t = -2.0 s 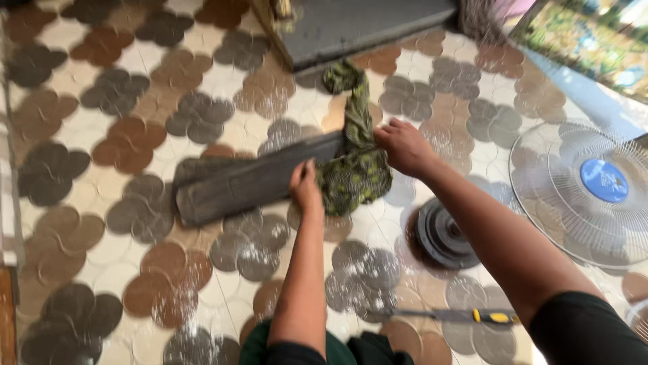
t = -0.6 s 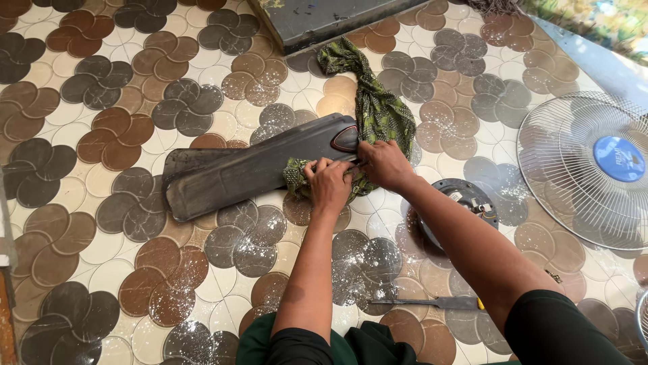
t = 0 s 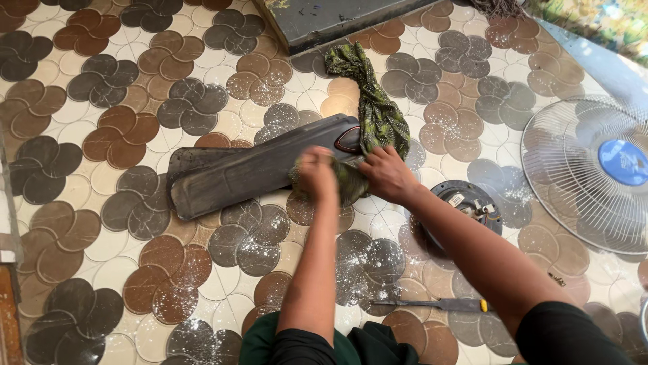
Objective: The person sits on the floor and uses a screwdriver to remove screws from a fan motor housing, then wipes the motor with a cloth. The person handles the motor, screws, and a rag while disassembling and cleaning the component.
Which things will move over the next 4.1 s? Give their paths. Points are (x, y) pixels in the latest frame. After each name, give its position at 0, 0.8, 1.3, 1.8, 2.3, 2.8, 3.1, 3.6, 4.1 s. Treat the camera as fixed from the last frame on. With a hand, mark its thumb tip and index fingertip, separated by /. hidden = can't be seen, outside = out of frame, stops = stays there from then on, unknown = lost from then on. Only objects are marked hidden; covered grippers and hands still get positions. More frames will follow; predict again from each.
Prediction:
large green patterned cloth: (375, 117) (399, 102) (348, 42) stops
small green rag: hidden (242, 172) (309, 163) (539, 269) (489, 225) (474, 230) (456, 272) (484, 323) (448, 251)
round black fan motor: (461, 218) (461, 218) (461, 218) (461, 218) (463, 226) (451, 232) (435, 269) (442, 282) (443, 275)
screwdriver with yellow and black handle: (448, 304) (448, 304) (448, 304) (448, 304) (448, 304) (448, 304) (448, 304) (456, 329) (480, 330)
left hand: (321, 147)/(321, 151) (280, 161)/(280, 169) (361, 172)/(356, 170) (406, 268)/(399, 244) (428, 228)/(411, 207) (416, 224)/(404, 207) (408, 265)/(392, 236) (444, 287)/(447, 270) (442, 277)/(439, 267)
right hand: (371, 178)/(372, 173) (431, 38)/(441, 35) (375, 185)/(358, 145) (534, 279)/(543, 270) (511, 228)/(506, 216) (483, 235)/(481, 218) (458, 273)/(462, 254) (487, 314)/(486, 303) (456, 263)/(446, 246)

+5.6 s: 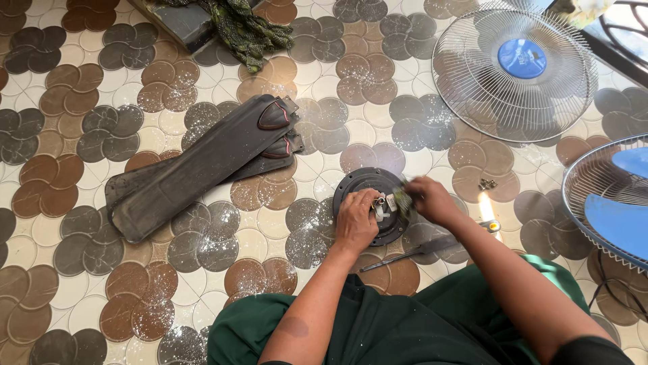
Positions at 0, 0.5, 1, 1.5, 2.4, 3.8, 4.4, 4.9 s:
small green rag: (403, 201) (375, 181) (411, 183) (403, 168) (395, 142) (400, 165) (395, 173) (381, 190)
round black fan motor: (372, 206) (376, 207) (380, 193) (387, 159) (381, 162) (382, 168) (377, 165) (378, 164)
left hand: (370, 213)/(378, 196) (384, 221)/(376, 193) (379, 200)/(372, 175) (383, 170)/(378, 147) (365, 188)/(351, 152) (360, 201)/(339, 170) stops
right hand: (416, 199)/(404, 190) (380, 181)/(370, 176) (416, 185)/(412, 174) (406, 180)/(405, 168) (396, 160)/(385, 141) (401, 173)/(405, 157) (376, 184)/(395, 164) (391, 203)/(384, 182)

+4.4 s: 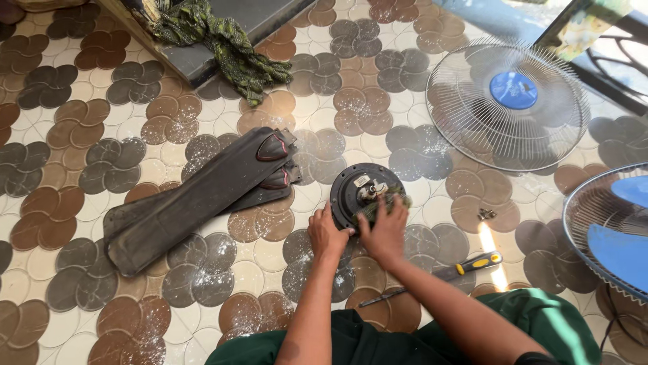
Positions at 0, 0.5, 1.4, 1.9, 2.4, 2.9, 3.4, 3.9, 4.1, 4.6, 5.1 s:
small green rag: (383, 206) (369, 224) (398, 195) (380, 161) (418, 200) (401, 214) (404, 236) (404, 236) (404, 239) (414, 225) (393, 182)
left hand: (354, 231)/(326, 200) (352, 229)/(327, 200) (377, 235)/(355, 195) (372, 237)/(358, 195) (368, 238)/(360, 194) (368, 235)/(360, 193) (370, 237)/(361, 194) stops
right hand: (366, 216)/(385, 195) (382, 236)/(373, 214) (403, 209)/(395, 192) (383, 181)/(377, 167) (419, 210)/(418, 204) (409, 220)/(409, 210) (333, 282)/(327, 259) (405, 262)/(390, 252) (426, 234)/(427, 232) (430, 220)/(421, 204) (393, 207)/(397, 186)

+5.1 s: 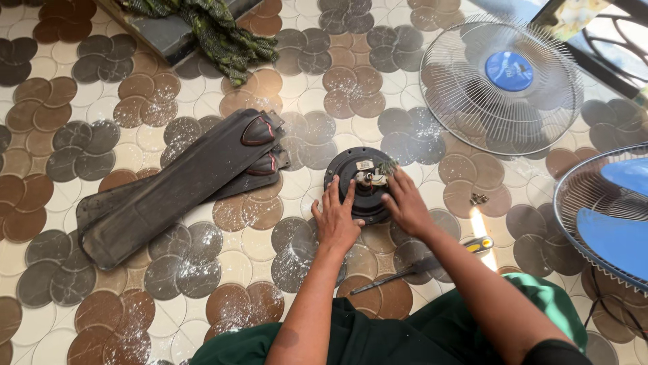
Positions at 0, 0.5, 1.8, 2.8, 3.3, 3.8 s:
small green rag: (388, 171) (396, 176) (382, 183) (375, 181) (374, 187) (390, 165)
left hand: (364, 224)/(353, 180) (365, 224)/(351, 177) (358, 199)/(341, 187) (336, 201)/(325, 186) (330, 197)/(312, 177) (343, 209)/(324, 178)
right hand: (384, 196)/(388, 174) (400, 183)/(394, 166) (381, 190)/(385, 181) (382, 190)/(381, 178) (380, 200)/(378, 190) (401, 169)/(398, 160)

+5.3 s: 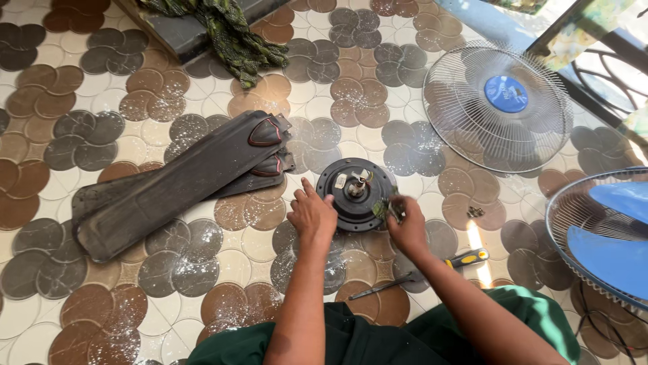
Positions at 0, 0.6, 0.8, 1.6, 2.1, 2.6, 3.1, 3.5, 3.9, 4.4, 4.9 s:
small green rag: (385, 208) (360, 222) (358, 221) (432, 201) (406, 237) (399, 238) (396, 228) (412, 201) (384, 202) (399, 186) (398, 169)
round black fan motor: (354, 194) (351, 192) (350, 191) (374, 193) (393, 199) (372, 203) (371, 198) (378, 200) (373, 201) stops
left hand: (333, 199)/(304, 180) (326, 200)/(304, 191) (332, 199)/(310, 184) (383, 173)/(380, 175) (360, 166)/(372, 172) (338, 169)/(349, 176) (358, 172)/(350, 166) (358, 215)/(343, 186) (351, 210)/(343, 182) stops
right hand: (390, 214)/(392, 199) (356, 248)/(352, 238) (364, 255)/(363, 246) (426, 218)/(422, 211) (410, 204)/(400, 198) (389, 219)/(405, 183) (387, 235)/(398, 193) (408, 205)/(414, 198) (385, 210)/(393, 203) (394, 195)/(400, 195) (391, 171)/(396, 162)

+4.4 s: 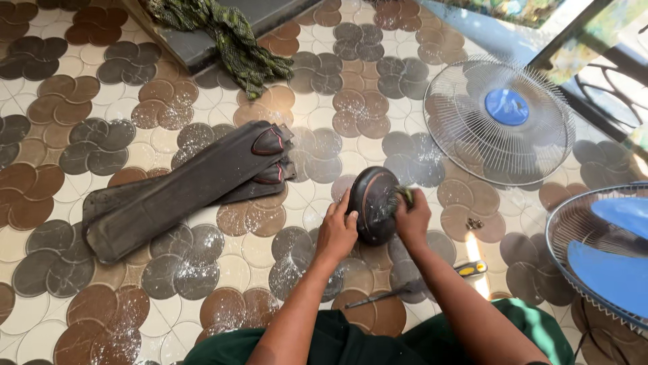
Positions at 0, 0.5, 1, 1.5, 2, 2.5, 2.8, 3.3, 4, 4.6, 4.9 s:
small green rag: (403, 196) (402, 179) (398, 172) (383, 164) (378, 174) (378, 192) (391, 191) (411, 190) (340, 208) (378, 180) (376, 173)
round black fan motor: (375, 206) (375, 209) (378, 209) (378, 208) (381, 215) (372, 220) (376, 222) (379, 219) (387, 210) (388, 214) (388, 216)
left hand: (354, 215)/(347, 190) (355, 215)/(348, 189) (357, 217)/(353, 193) (362, 219)/(355, 202) (361, 232)/(352, 215) (349, 227)/(342, 209) (351, 236)/(344, 196) (353, 235)/(344, 206) (346, 224)/(338, 213) (361, 228)/(350, 217) (361, 229)/(349, 218)
right hand: (398, 204)/(404, 204) (395, 181)/(401, 172) (394, 176)/(397, 170) (382, 164)/(378, 162) (383, 187)/(374, 178) (383, 206)/(379, 196) (412, 194)/(409, 198) (408, 200)/(407, 196) (350, 218)/(341, 204) (357, 209)/(358, 198) (361, 208)/(360, 199)

